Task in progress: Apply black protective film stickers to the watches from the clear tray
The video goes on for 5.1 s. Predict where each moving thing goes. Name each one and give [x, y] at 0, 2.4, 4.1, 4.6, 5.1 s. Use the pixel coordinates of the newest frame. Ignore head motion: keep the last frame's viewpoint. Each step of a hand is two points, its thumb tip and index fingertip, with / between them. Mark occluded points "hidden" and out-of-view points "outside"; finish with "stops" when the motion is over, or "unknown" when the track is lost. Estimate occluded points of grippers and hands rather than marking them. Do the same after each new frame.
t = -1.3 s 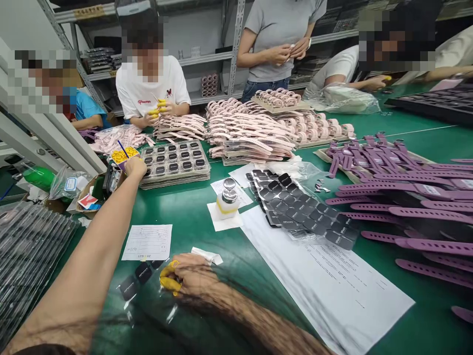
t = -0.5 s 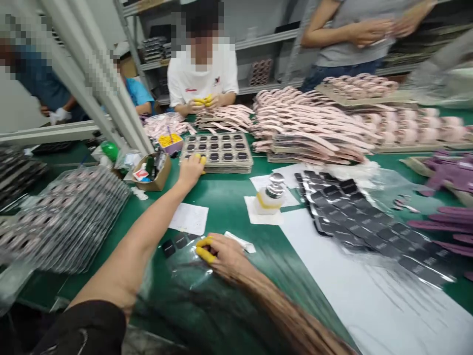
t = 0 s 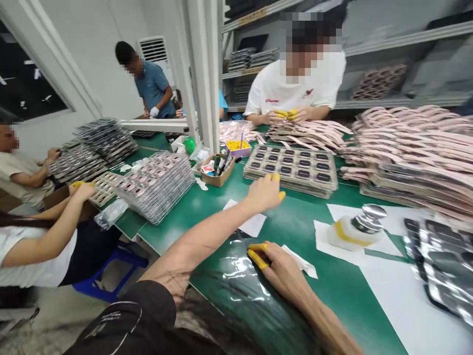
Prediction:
clear tray of pink watches: [148, 175] hidden [267, 199] stops
small clear sticker backing sheet: [238, 268] [238, 268] [238, 268] [238, 268] [264, 244]
right hand: [254, 252]/[246, 253] [262, 247]/[243, 236] unknown

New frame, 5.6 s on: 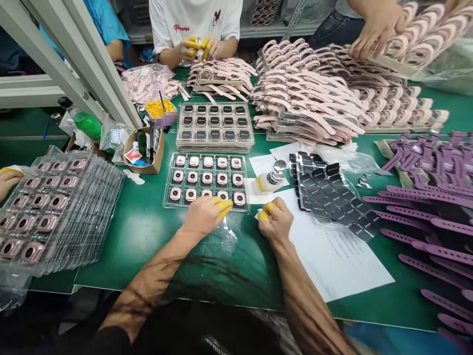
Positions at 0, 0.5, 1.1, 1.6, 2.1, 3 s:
pink watch body: [239, 199] [241, 197] [222, 214] stops
left hand: [225, 209]/[226, 207] [242, 201]/[244, 202] [227, 221]/[221, 207] unknown
right hand: [265, 212]/[269, 219] [265, 208]/[265, 203] [225, 215]/[223, 210] stops

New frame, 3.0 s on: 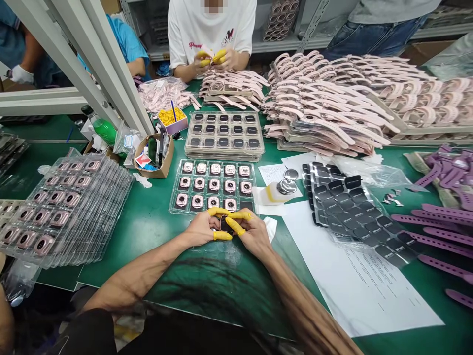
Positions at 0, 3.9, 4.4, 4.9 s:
pink watch body: [226, 225] hidden [203, 222] [216, 234]
white wiping cloth: [271, 228] [280, 245] [281, 243] [242, 231]
right hand: [228, 221]/[227, 220] [271, 248]/[285, 242] [275, 251]/[290, 245] [246, 221]/[249, 218]

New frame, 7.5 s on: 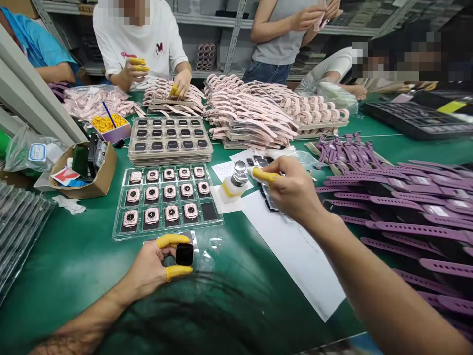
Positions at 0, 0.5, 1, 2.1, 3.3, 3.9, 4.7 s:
pink watch body: [184, 254] [182, 254] [183, 255] [180, 250] [167, 240] [175, 244] [172, 242]
white wiping cloth: [256, 174] [244, 178] [248, 176] [188, 240] hidden [227, 232] [227, 232]
small clear sticker backing sheet: [201, 252] [201, 252] [201, 252] [201, 252] [201, 252] [201, 252] [191, 264]
left hand: [195, 273]/[189, 245] [192, 276]/[188, 243] [191, 275]/[189, 244] [190, 268]/[187, 236] [174, 261]/[171, 229] [185, 268]/[177, 233] [184, 257]/[172, 232]
right hand: [267, 177]/[253, 182] [258, 179]/[242, 183] [256, 180]/[243, 183] [196, 249]/[192, 255] [199, 247]/[196, 237] [192, 244]/[194, 242] [209, 254]/[203, 263]

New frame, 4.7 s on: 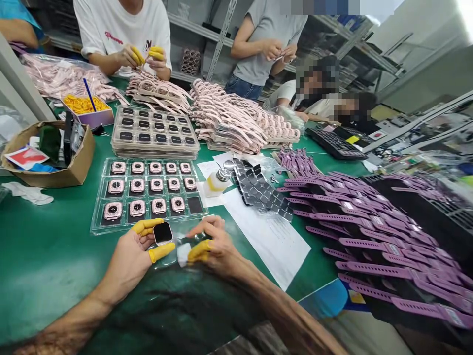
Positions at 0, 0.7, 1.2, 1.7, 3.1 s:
pink watch body: [163, 233] [164, 233] [167, 239] stops
small clear sticker backing sheet: [177, 256] [173, 268] stops
left hand: [177, 246]/[162, 224] [173, 245]/[163, 223] [174, 253]/[170, 228] [175, 256]/[172, 228] [174, 252]/[170, 231]
right hand: [196, 245]/[191, 254] [173, 242]/[179, 231] [168, 243]/[178, 236] [166, 244]/[177, 236] [168, 242]/[176, 224]

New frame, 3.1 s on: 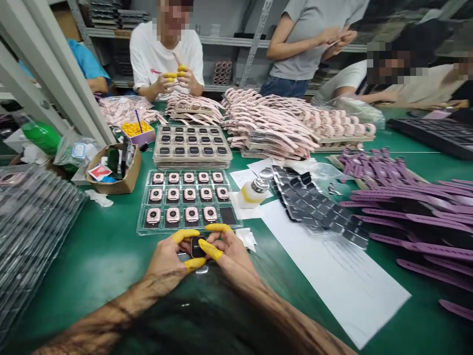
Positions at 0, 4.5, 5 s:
pink watch body: [197, 247] [228, 211] [228, 211]
pink watch body: [210, 213] [192, 242] [184, 245]
black protective film sticker: [198, 247] [228, 210] [228, 210]
right hand: [199, 250]/[207, 233] [195, 242]/[197, 248] [201, 243]/[203, 248]

